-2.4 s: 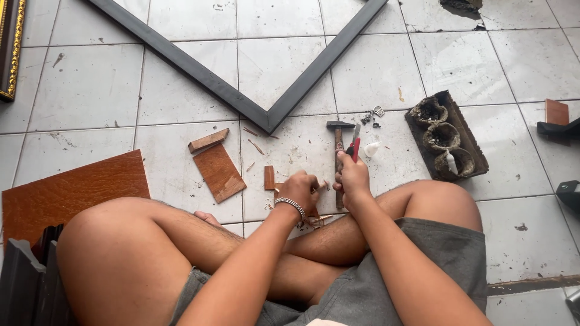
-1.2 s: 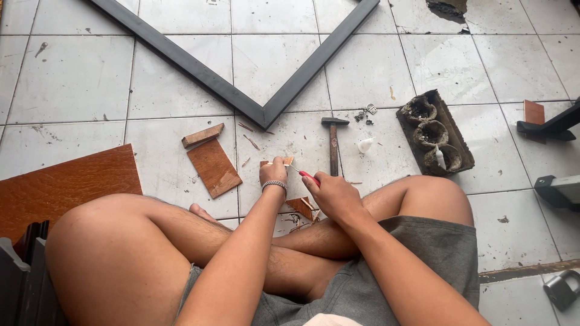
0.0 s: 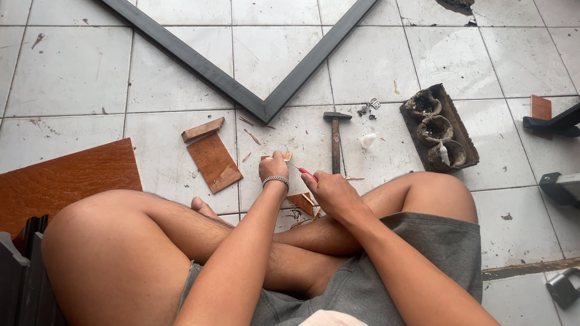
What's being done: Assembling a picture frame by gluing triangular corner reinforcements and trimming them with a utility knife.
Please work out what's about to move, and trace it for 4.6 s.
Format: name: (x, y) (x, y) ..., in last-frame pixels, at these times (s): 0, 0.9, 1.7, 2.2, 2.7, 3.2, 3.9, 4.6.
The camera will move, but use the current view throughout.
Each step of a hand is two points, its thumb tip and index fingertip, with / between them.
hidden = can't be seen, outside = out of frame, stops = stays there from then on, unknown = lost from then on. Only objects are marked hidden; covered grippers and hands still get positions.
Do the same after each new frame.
red utility knife: (304, 172) (301, 169) (304, 164) (303, 167) (303, 166) (327, 145) (332, 148) (293, 183)
triangular plywood piece: (286, 156) (286, 156) (289, 160) (288, 161) (288, 159) (298, 157) (287, 144) (300, 104)
left hand: (283, 155)/(286, 163) (283, 156)/(285, 164) (281, 159)/(284, 165) (281, 158)/(283, 166) (282, 158)/(285, 166) (294, 149)/(292, 162) (272, 146)/(279, 146) (291, 109)/(281, 107)
right hand: (304, 174)/(316, 190) (299, 171)/(312, 187) (305, 166)/(315, 182) (302, 169)/(314, 182) (302, 168)/(313, 181) (314, 146)/(313, 154) (321, 154)/(321, 162) (386, 139)/(403, 129)

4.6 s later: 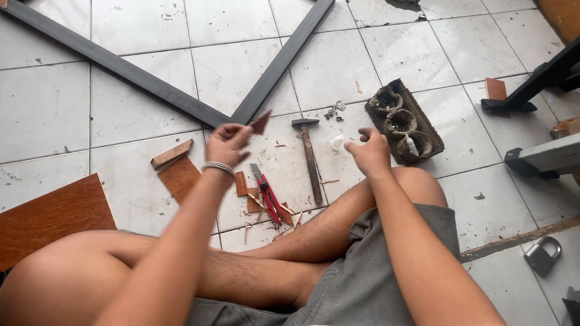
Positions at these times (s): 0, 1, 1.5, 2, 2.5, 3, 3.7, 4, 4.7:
triangular plywood piece: (260, 122) (217, 107) (213, 101) (215, 105) stops
small white glue bottle: (339, 143) (256, 144) (244, 136) (243, 136) (243, 141) (243, 135) (236, 136) (236, 142) (231, 141)
left hand: (251, 128)/(242, 128) (202, 114)/(202, 112) (198, 110)/(200, 107) (200, 112)/(200, 110) (200, 114)/(201, 111) stops
right hand: (348, 144)/(363, 133) (249, 151)/(258, 147) (238, 139)/(251, 139) (236, 138)/(248, 141) (238, 145)/(249, 147) (238, 138)/(249, 142) (228, 138)/(242, 143) (228, 143)/(241, 150) (226, 142)/(239, 150)

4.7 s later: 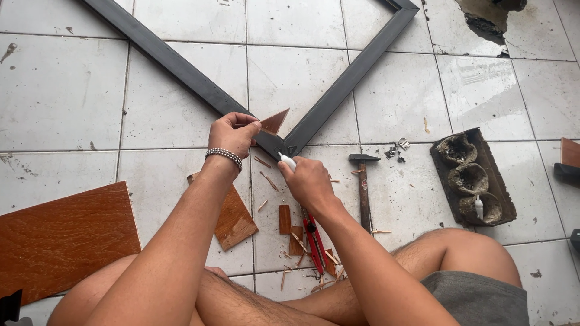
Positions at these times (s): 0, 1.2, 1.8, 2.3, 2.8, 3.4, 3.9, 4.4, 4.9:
triangular plywood piece: (274, 121) (281, 137) (282, 144) (282, 149) (285, 150) (284, 151) (282, 152) (285, 152) (286, 149)
small white glue bottle: (287, 162) (342, 167) stops
left hand: (258, 128)/(257, 124) (261, 139)/(264, 134) (262, 144)/(265, 141) (263, 148)/(268, 145) (260, 146)/(255, 137) (261, 149)/(253, 141) (267, 160)/(258, 140) (266, 180)/(269, 150) (269, 181)/(272, 146)
right hand: (281, 163)/(290, 170) (338, 170)/(346, 164) (295, 173)/(312, 157) (275, 160)/(299, 135) (282, 161)/(302, 137) (280, 161)/(302, 139) (278, 164)/(299, 140) (285, 169)/(295, 148) (284, 175)/(285, 149)

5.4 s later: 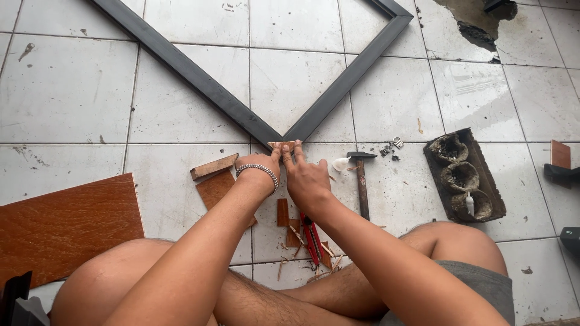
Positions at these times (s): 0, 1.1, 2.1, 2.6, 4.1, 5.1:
triangular plywood piece: (285, 146) (286, 144) (283, 150) (289, 147) hidden (296, 181)
dark grey picture frame: (284, 145) (284, 145) (284, 145) (284, 145) (285, 146) (298, 192)
left hand: (268, 171)/(275, 146) (272, 176)/(278, 151) (277, 179)/(275, 147) (295, 168)/(290, 129) (323, 153)/(295, 136) (295, 187)/(284, 189)
right hand: (298, 174)/(285, 144) (298, 167)/(286, 146) (312, 182)/(294, 148) (326, 187)/(330, 210) (319, 159)/(305, 162) (358, 130)/(353, 122)

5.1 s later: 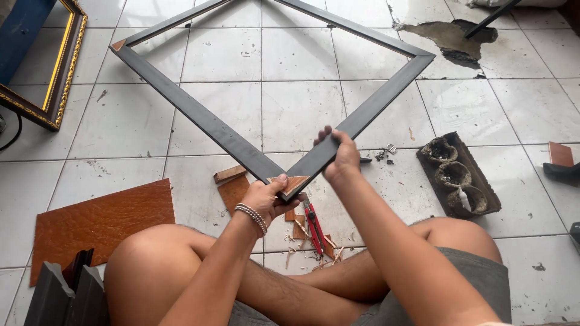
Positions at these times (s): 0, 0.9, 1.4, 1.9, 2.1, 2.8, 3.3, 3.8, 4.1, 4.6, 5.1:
red utility knife: (313, 224) (313, 224) (313, 224) (313, 224) (313, 224) (352, 209) (349, 206) (342, 206) (363, 195) (342, 194) (341, 203)
triangular plywood piece: (293, 183) (151, 80) stops
dark grey picture frame: (288, 183) (241, 149) (229, 131) (292, 161) (291, 167) stops
triangular plywood piece: (328, 246) (328, 246) (328, 246) (328, 246) (328, 246) (321, 250) (314, 217) (325, 219) (341, 198) (322, 197) (317, 204)
left hand: (284, 177)/(278, 183) (266, 146)/(253, 153) (238, 133)/(226, 137) (268, 158)/(262, 157) (272, 158)/(269, 157) (310, 243)/(315, 231) (307, 224)/(301, 223) (311, 226)/(310, 221) (309, 233)/(309, 228) (323, 201)/(326, 211) (307, 197)/(314, 209)
right hand: (334, 132)/(332, 128) (327, 146)/(323, 153) (341, 166)/(337, 170) (297, 164)/(296, 170) (304, 198)/(314, 194) (347, 217)/(347, 219) (345, 217)/(343, 214) (330, 218)/(332, 216) (348, 204)/(350, 201) (329, 205)/(333, 201) (325, 205)/(330, 206)

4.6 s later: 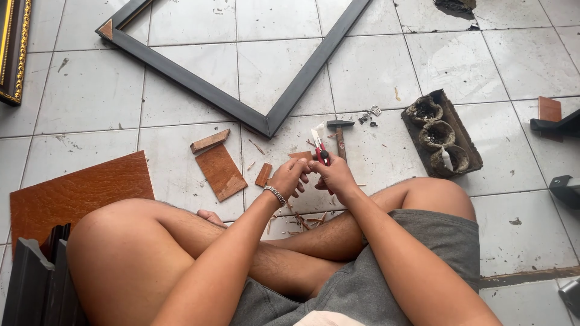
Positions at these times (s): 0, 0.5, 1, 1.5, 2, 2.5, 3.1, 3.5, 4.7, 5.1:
red utility knife: (322, 152) (319, 161) (313, 179) (311, 179) (311, 178) (309, 177) (309, 176) (307, 178) (307, 178) (304, 173)
triangular plywood piece: (302, 157) (297, 164) (290, 169) (291, 168) (291, 170) (291, 168) (290, 169) (291, 170) stops
left hand: (304, 161)/(308, 171) (288, 157)/(296, 170) (283, 167)/(290, 175) (284, 168)/(291, 175) (285, 168)/(291, 175) (283, 167)/(290, 174) (283, 169)/(290, 176) stops
right hand: (310, 164)/(315, 160) (305, 165)/(311, 165) (313, 181)/(321, 190) (312, 182)/(322, 192) (311, 182)/(322, 192) (308, 181)/(321, 195) (309, 181)/(321, 196) (307, 182)/(320, 197) (308, 183)/(320, 197) (304, 175)/(317, 189)

